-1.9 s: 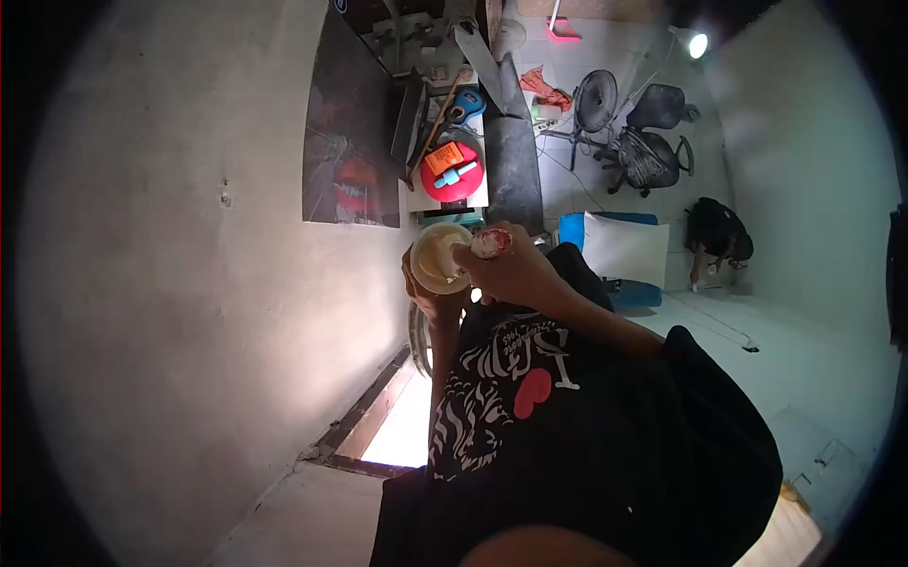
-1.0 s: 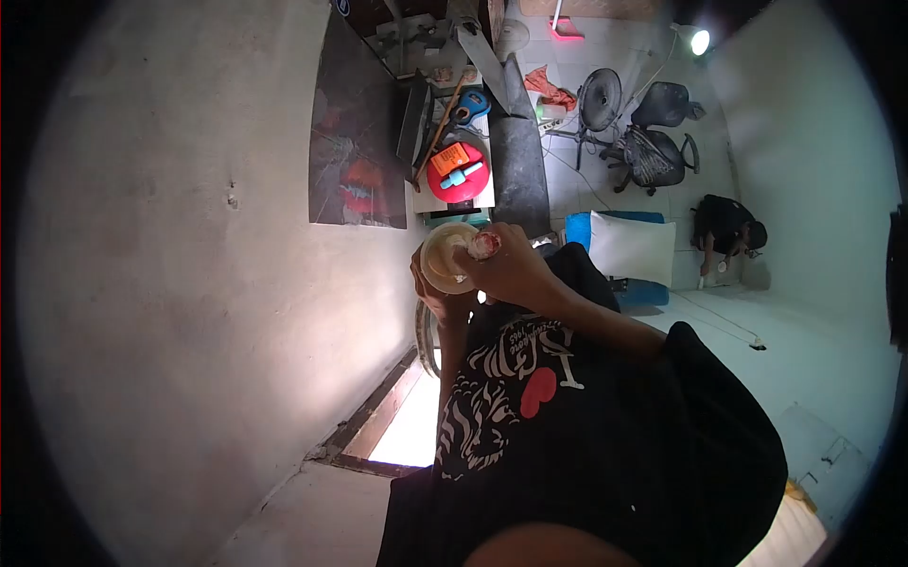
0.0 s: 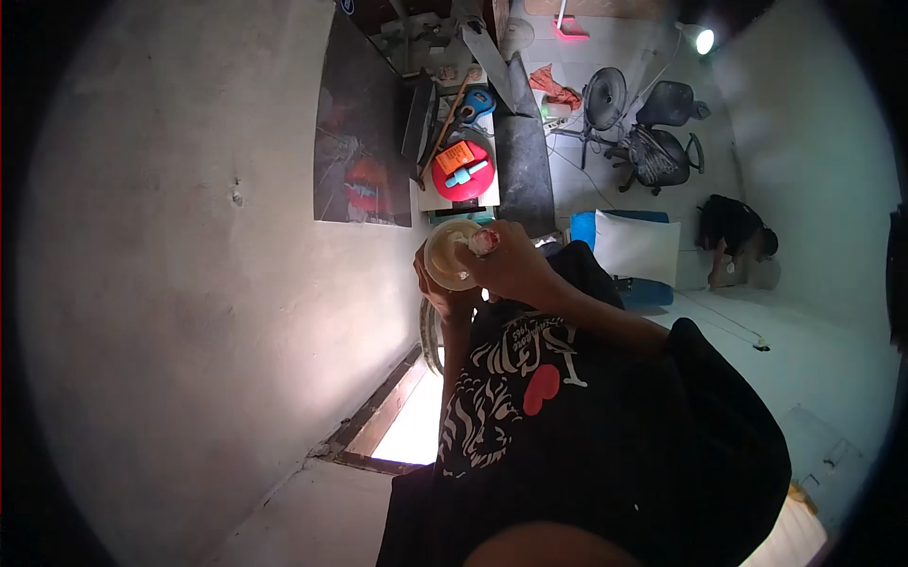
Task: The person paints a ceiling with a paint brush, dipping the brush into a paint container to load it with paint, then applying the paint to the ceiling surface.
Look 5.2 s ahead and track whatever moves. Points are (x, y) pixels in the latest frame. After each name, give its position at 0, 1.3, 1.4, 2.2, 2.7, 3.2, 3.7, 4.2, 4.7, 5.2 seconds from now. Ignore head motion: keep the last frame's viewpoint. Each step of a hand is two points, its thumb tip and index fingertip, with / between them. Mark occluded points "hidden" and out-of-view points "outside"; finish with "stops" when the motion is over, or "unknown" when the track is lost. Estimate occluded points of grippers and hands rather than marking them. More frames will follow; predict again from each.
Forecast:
small round paint container: hidden (429, 261) (421, 261) (379, 295) (388, 299) (380, 307) (368, 309) (365, 311) (370, 317) (380, 312)
paint brush with red-tipped handle: (477, 245) (494, 224) (485, 225) (414, 251) (414, 259) (406, 260) (398, 260) (391, 263) (400, 276) (412, 270)
right hand: (459, 251)/(476, 267) (491, 209)/(496, 246) (483, 211)/(489, 240) (402, 254)/(421, 263) (394, 272)/(412, 278) (390, 270)/(407, 275) (389, 254)/(406, 262) (382, 259)/(399, 266) (390, 274)/(402, 278) (403, 261)/(419, 272)

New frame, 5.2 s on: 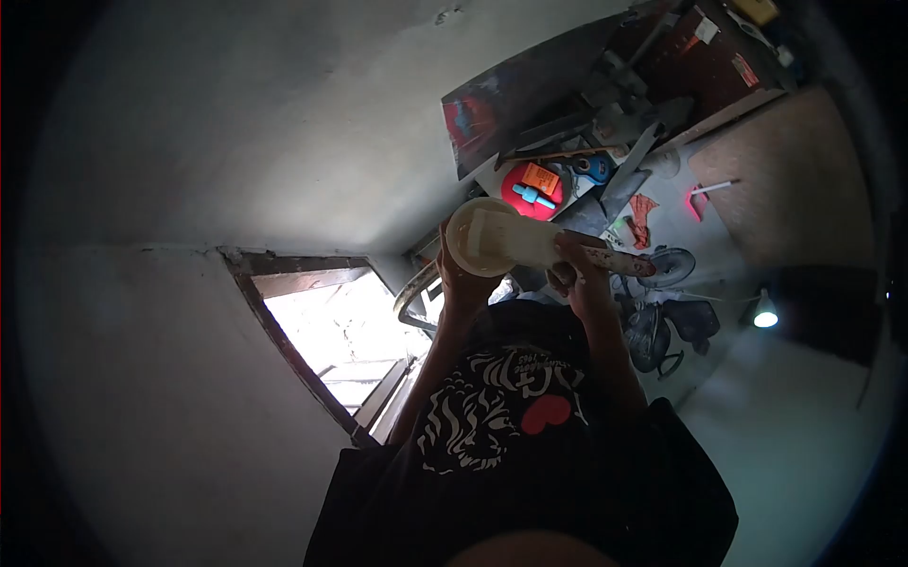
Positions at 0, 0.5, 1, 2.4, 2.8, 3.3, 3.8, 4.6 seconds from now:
paint brush with red-tipped handle: (559, 248) (565, 250) (568, 252) (564, 253) (565, 250) (564, 249) (574, 248) (588, 251)
left hand: (518, 254)/(473, 214) (516, 255)/(481, 215) (519, 255)/(487, 212) (516, 254)/(487, 214) (517, 251)/(486, 210) (516, 251)/(484, 214) (525, 256)/(500, 213) (529, 261)/(497, 210)
right hand: (563, 236)/(560, 254) (566, 240)/(562, 261) (568, 243)/(564, 260) (571, 246)/(561, 246) (568, 236)/(563, 249) (565, 244)/(557, 250) (577, 239)/(566, 252) (587, 238)/(580, 254)

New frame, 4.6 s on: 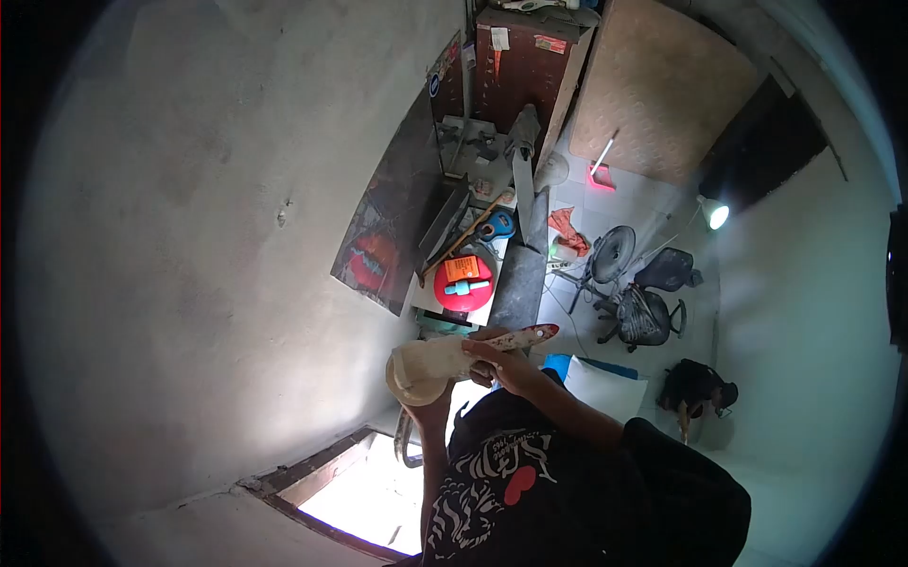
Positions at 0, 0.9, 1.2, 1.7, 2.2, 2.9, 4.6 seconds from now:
small round paint container: (417, 374) (358, 404) (362, 421) (364, 413) stops
paint brush with red-tipped handle: (477, 350) (224, 244) (126, 236) (54, 191) (268, 307) (113, 246) hidden
left hand: (456, 374)/(406, 355) (376, 398)/(351, 409) (377, 413)/(356, 424) stops
right hand: (469, 342)/(472, 357) (214, 254)/(233, 258) (126, 262)/(128, 239) (60, 201)/(51, 195) (272, 305)/(266, 302) (121, 250)/(114, 244) (49, 201)/(49, 191)

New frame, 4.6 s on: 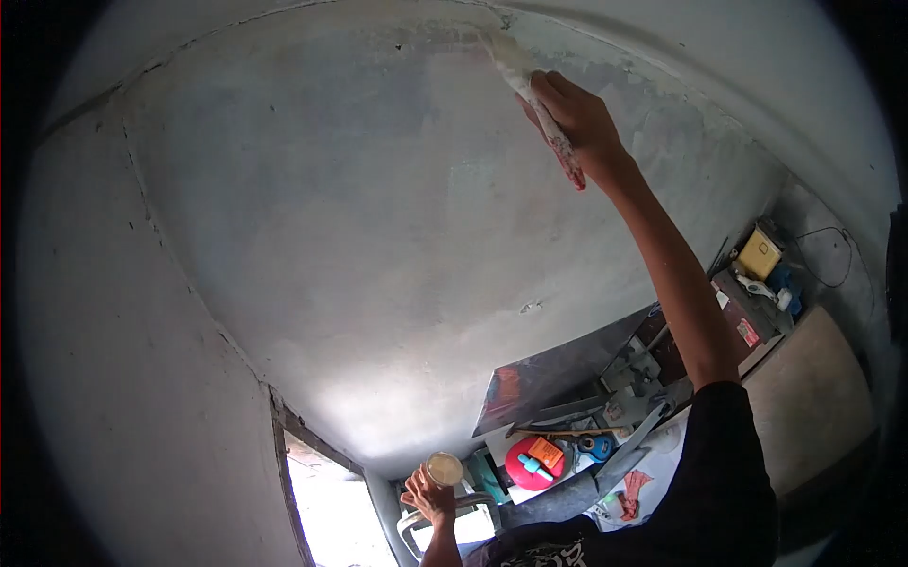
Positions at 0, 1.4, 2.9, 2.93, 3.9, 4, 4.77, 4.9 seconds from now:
paint brush with red-tipped handle: (536, 105) (480, 347) (552, 478) (554, 483) (503, 244) (517, 198) (478, 354) (498, 290)
right hand: (530, 122)/(534, 117) (481, 352)/(477, 341) (546, 482)/(549, 482) (549, 488)/(552, 488) (507, 252)/(506, 246) (518, 202)/(518, 194) (491, 359)/(482, 349) (508, 302)/(506, 297)

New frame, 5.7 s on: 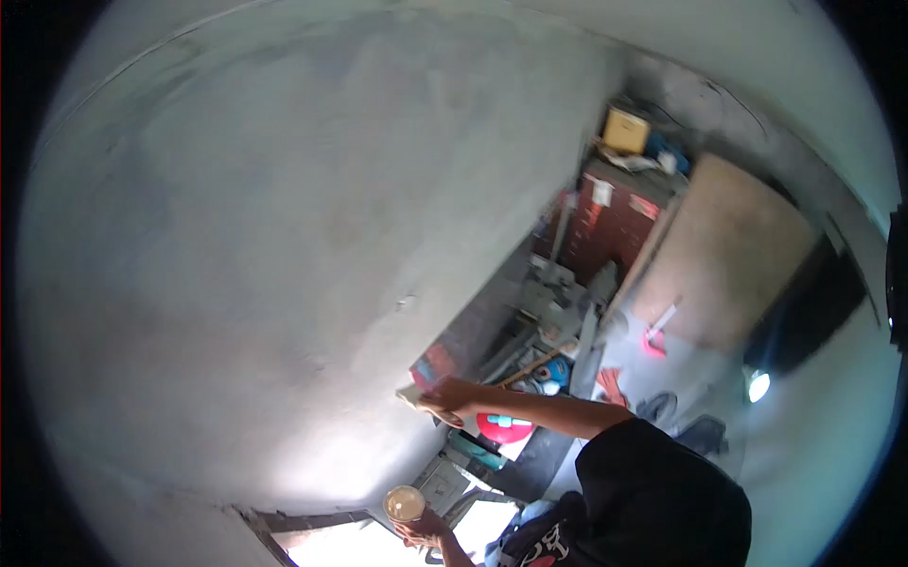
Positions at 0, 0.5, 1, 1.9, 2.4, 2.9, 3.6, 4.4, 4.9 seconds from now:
small round paint container: (404, 505) (407, 505) (414, 498) (459, 513) (484, 526) (479, 525) (473, 524) (480, 506) (476, 505)
paint brush with red-tipped handle: (428, 405) (576, 451) (555, 483) (558, 517) (541, 543) (527, 548) (535, 544) (551, 528) (550, 517)
left hand: (418, 505)/(394, 515) (423, 501)/(401, 508) (428, 498)/(405, 500) (472, 511)/(444, 496) (504, 522)/(462, 508) unknown
right hand: (434, 415)/(430, 409) (575, 449)/(573, 464) (557, 479)/(552, 495) (566, 513)/(558, 522) (534, 537)/(535, 557) (517, 548)/(521, 557) (524, 546)/(524, 555) (540, 522)/(537, 537) (552, 510)/(547, 521)

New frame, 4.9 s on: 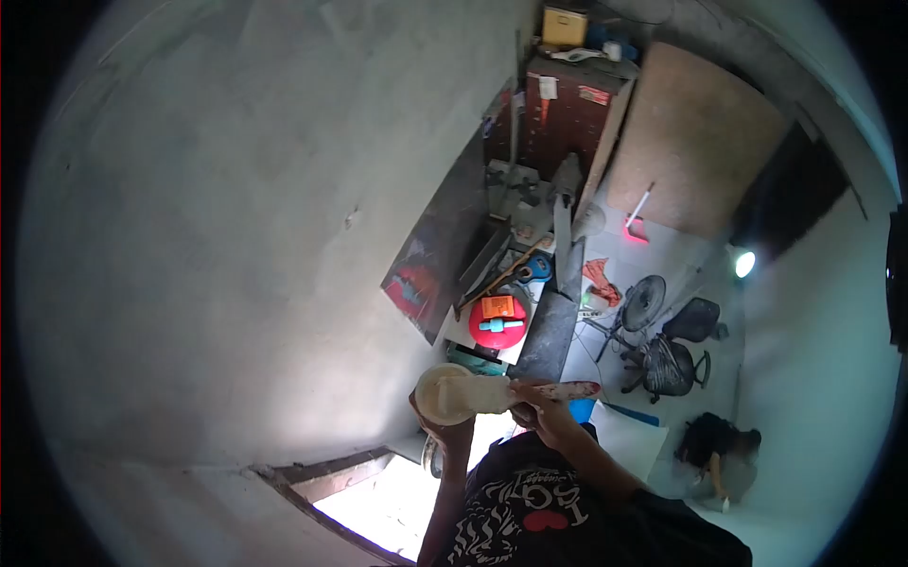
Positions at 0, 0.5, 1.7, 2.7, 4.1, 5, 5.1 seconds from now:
small round paint container: (447, 394) (456, 389) (473, 365) (417, 385) (412, 399) stops
paint brush with red-tipped handle: (516, 393) (522, 388) (535, 367) (455, 343) (265, 199) (224, 164) (277, 232)
left hand: (475, 394)/(431, 383) (488, 395)/(443, 378) (497, 370)/(461, 346) (438, 388)/(407, 378) (424, 404)/(396, 405) stops
right hand: (516, 384)/(515, 398) (518, 377)/(509, 382) (531, 359)/(531, 373) (465, 327)/(453, 346) (277, 202)/(269, 198) (233, 175)/(229, 167) (286, 239)/(280, 233)

